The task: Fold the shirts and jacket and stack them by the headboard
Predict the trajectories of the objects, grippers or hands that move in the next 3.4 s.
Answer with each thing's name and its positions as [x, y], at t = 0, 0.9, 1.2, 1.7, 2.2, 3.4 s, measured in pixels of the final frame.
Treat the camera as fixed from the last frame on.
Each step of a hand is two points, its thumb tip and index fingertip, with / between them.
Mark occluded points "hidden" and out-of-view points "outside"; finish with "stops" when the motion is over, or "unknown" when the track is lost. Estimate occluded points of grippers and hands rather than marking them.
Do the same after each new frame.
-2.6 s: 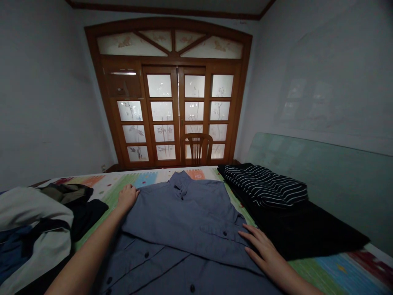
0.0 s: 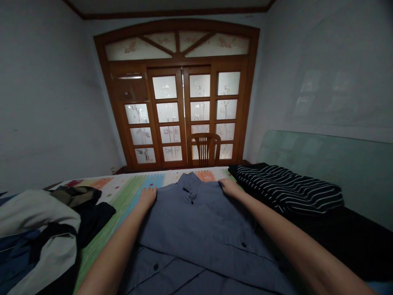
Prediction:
blue-gray button-up shirt: [196, 242] [197, 254] [198, 253] [198, 251] [201, 252] [201, 248]
left hand: [153, 193]/[156, 189] [144, 203]/[149, 203] [164, 194]/[163, 185] [153, 205]/[152, 197] [145, 197]/[146, 195] [140, 180]/[142, 180]
right hand: [220, 185]/[217, 183] [238, 195]/[232, 197] [222, 193]/[220, 184] [229, 202]/[226, 190] [228, 192]/[227, 189] [234, 173]/[233, 172]

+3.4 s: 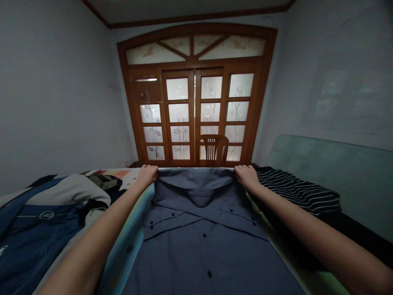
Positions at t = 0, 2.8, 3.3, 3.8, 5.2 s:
blue-gray button-up shirt: [204, 236] [207, 269] [205, 272] [202, 277] [204, 252]

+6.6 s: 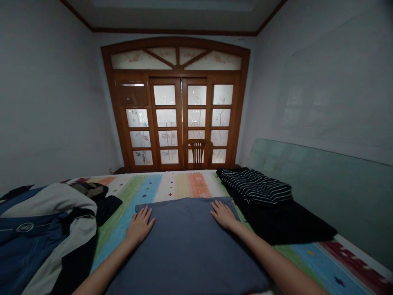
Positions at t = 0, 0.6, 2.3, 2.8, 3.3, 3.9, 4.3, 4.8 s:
blue-gray button-up shirt: [187, 246] [187, 246] [179, 254] [181, 250] [185, 247] [217, 236] [223, 239] [223, 239]
left hand: [154, 220]/[151, 210] [132, 234]/[127, 222] [121, 241]/[116, 232] unknown
right hand: [211, 212]/[213, 204] [176, 233]/[180, 216] outside unknown

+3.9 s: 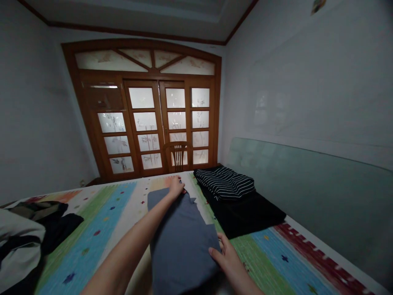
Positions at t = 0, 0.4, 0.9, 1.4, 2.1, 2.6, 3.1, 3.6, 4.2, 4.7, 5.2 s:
blue-gray button-up shirt: [181, 239] [186, 241] [186, 241] [193, 244] [186, 240] [186, 244] [183, 242] [177, 239] stops
left hand: [182, 185]/[181, 178] [195, 199]/[195, 191] [162, 216]/[159, 203] [179, 230]/[177, 211] [162, 200]/[163, 202] [161, 205]/[162, 203] [192, 294]/[192, 250] [169, 216]/[164, 206] [169, 218]/[164, 208] [166, 214]/[164, 208] [152, 208]/[145, 200]
right hand: [207, 248]/[208, 236] [218, 258]/[212, 241] [198, 219]/[196, 217] [210, 228]/[207, 212] [206, 222]/[198, 208] [209, 233]/[198, 218] [196, 217]/[187, 202] [186, 229]/[181, 213] [171, 264]/[168, 242] [150, 291]/[139, 284] unknown

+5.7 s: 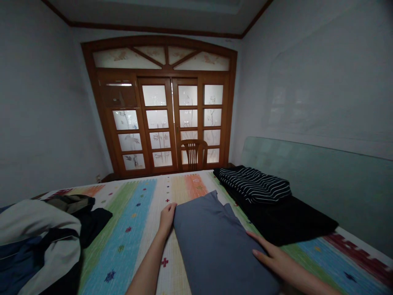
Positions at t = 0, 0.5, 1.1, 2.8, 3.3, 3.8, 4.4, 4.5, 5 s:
blue-gray button-up shirt: [220, 244] [220, 243] [219, 245] hidden hidden [252, 180] [257, 182] stops
right hand: [251, 250]/[246, 232] [234, 223]/[234, 227] [223, 224]/[220, 227] unknown

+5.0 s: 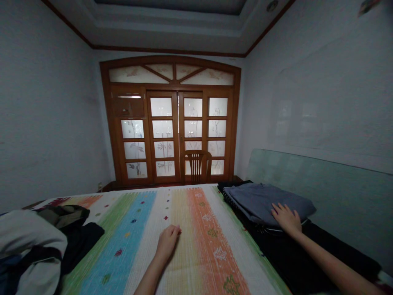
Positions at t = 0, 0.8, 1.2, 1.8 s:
left hand: [177, 225]/[181, 234] [183, 247]/[179, 234] [150, 266]/[152, 249] [40, 269]/[47, 270]
right hand: [273, 211]/[272, 205] [215, 270]/[208, 255] stops

